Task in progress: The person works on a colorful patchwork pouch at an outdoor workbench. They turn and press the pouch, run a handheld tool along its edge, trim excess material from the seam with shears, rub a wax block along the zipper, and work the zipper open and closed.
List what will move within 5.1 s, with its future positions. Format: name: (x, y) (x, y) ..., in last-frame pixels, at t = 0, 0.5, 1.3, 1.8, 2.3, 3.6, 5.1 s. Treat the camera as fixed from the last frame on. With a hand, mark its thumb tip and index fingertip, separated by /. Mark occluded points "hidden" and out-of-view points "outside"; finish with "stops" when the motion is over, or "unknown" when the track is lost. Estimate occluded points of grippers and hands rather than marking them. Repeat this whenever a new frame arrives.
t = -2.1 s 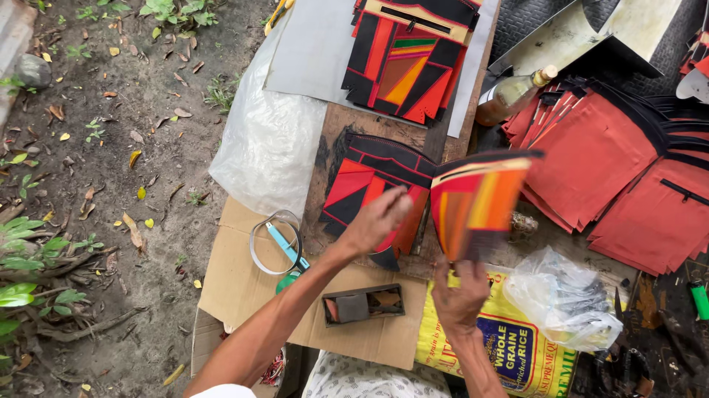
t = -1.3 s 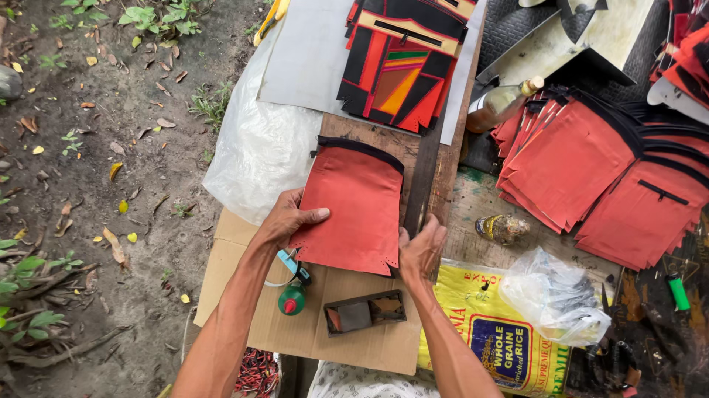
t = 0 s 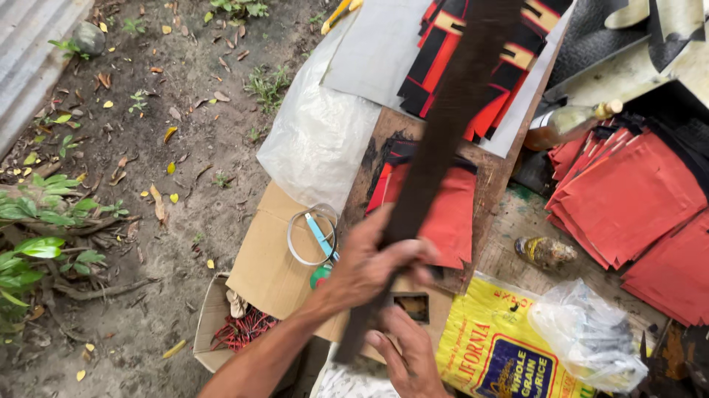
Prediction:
two-panel patchwork pouch: (441, 216) (417, 207) (471, 206) (478, 200) (456, 182) (451, 173) (454, 198)
long dark metal straightedge: (438, 144) (345, 165) (335, 179) (344, 112) (372, 110) stops
left hand: (416, 244)/(419, 230) (334, 240)/(338, 237) (326, 220)/(331, 210) (335, 147)/(336, 143) (361, 141)/(349, 133) (410, 163)/(406, 159) (395, 156)/(394, 140)
right hand: (377, 341)/(379, 321) (422, 170)/(406, 154) (438, 236)/(431, 218) (409, 172)/(421, 134) (421, 161)/(419, 135) (411, 148)/(405, 143) (409, 142)/(410, 140)

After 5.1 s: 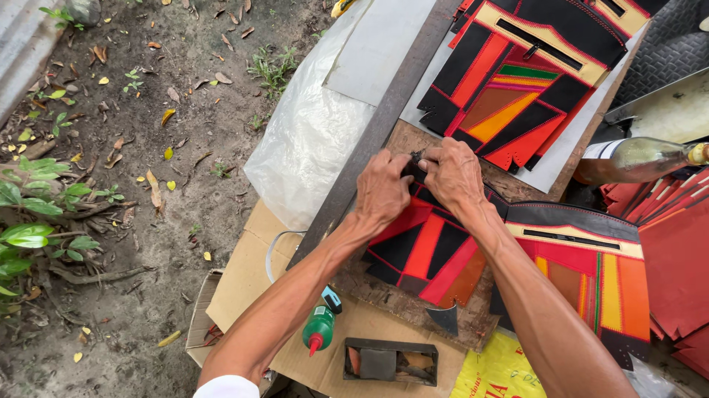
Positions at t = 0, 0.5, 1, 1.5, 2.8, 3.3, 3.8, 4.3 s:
two-panel patchwork pouch: (476, 245) (492, 230) (499, 241) stops
long dark metal straightedge: (380, 124) (380, 124) (380, 133) (356, 176) stops
light blue utility knife: (330, 298) (330, 298) (330, 298) (336, 307) (273, 370) (303, 349) (380, 144) (337, 147)
green glue bottle with red nozzle: (318, 328) (318, 328) (318, 328) (318, 328) (318, 328) (323, 330) (398, 137) (419, 138)
left hand: (407, 181)/(407, 161) (408, 185)/(418, 162) (358, 171)/(357, 165) (330, 306)/(330, 298) (330, 375)/(299, 315) (336, 343)/(317, 315) (411, 154)/(398, 119) (356, 159)/(343, 137)
right hand: (424, 164)/(426, 160) (429, 166)/(434, 156) (406, 215)/(424, 164) stops

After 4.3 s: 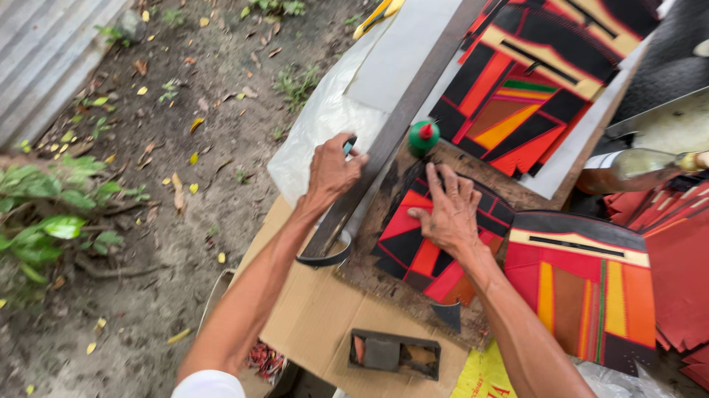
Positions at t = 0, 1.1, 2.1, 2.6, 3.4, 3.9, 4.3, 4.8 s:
long dark metal straightedge: (397, 125) (339, 115) (345, 317) (371, 301) (373, 292) stops
light blue utility knife: (348, 147) (267, 180) outside outside (299, 383) (294, 383) stops
left hand: (364, 158)/(354, 139) (299, 195)/(289, 202) outside (321, 390)/(311, 388) (327, 372)/(315, 390) (321, 361)/(317, 373) (320, 359)/(317, 369) (320, 364)/(316, 377)
right hand: (411, 214)/(432, 167) (410, 216)/(432, 168) (437, 209)/(432, 171) (426, 205)/(431, 169) (428, 199)/(433, 168) stops

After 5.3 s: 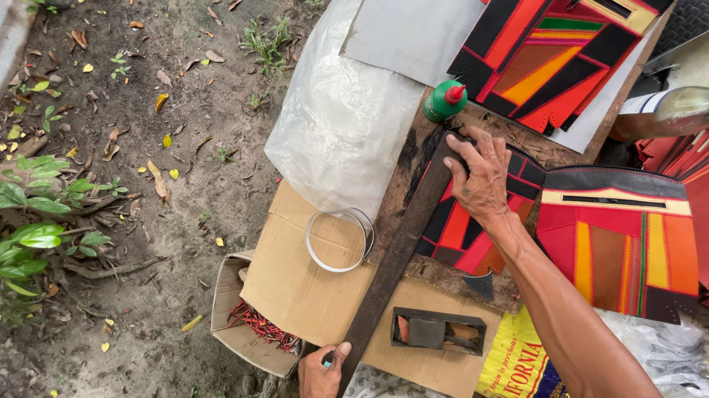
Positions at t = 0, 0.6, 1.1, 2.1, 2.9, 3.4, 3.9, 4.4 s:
light blue utility knife: (328, 362) (320, 355) (322, 358) (322, 356) (394, 160) (404, 191) (402, 171) (413, 174)
left hand: (348, 343)/(339, 351) (341, 343)/(322, 361) (343, 345)/(338, 343) (343, 343)/(332, 346) (387, 151)/(380, 142) (394, 208)/(395, 197) (404, 191)/(409, 183) (412, 191)/(418, 179)
right hand: (448, 161)/(449, 137) (428, 200)/(452, 139) stops

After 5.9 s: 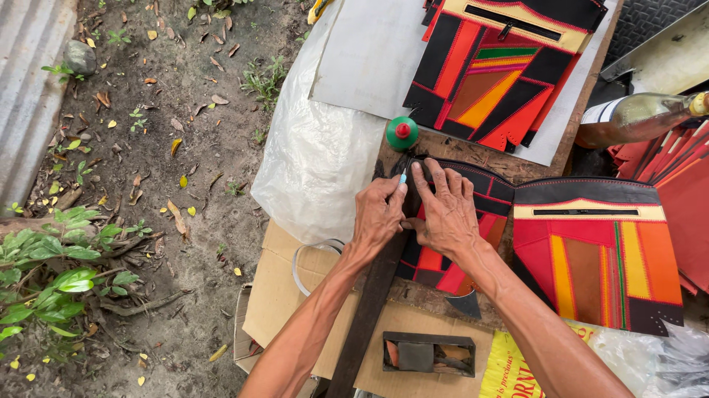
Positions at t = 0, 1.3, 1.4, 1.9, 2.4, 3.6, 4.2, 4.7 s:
light blue utility knife: (401, 181) (405, 177) (405, 177) (399, 200) (386, 234) (408, 176) (408, 178) (394, 221)
left hand: (403, 189)/(406, 180) (405, 184)/(405, 185) (405, 184)/(405, 185) (397, 208)/(396, 212) (384, 241)/(385, 244) (408, 179)/(408, 177) (407, 182)/(406, 184) (391, 225)/(390, 228)

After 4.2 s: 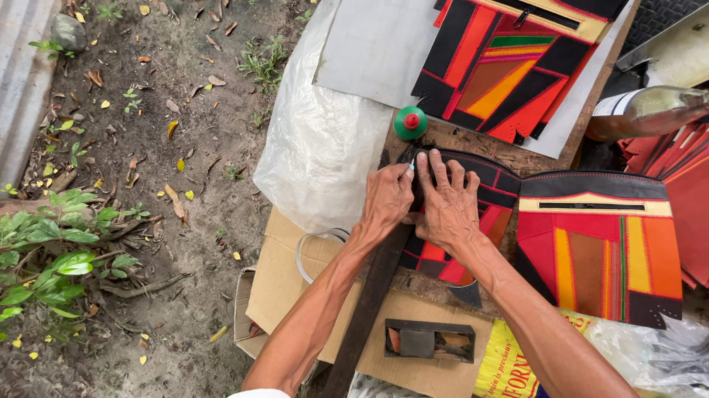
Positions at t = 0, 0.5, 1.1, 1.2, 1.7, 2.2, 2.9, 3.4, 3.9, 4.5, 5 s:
light blue utility knife: (411, 167) (395, 210) (396, 201) (404, 180) (412, 167) (414, 170) (385, 239) (414, 167) (415, 168) (388, 234) (413, 171)
left hand: (410, 171)/(408, 173) (393, 214)/(392, 217) (394, 209)/(398, 201) (404, 186)/(406, 179) (410, 170)/(411, 164) (410, 175)/(413, 171) (381, 252)/(386, 246) (412, 171)/(414, 162) (412, 175)/(414, 173) (387, 241)/(389, 237) (410, 174)/(414, 165)

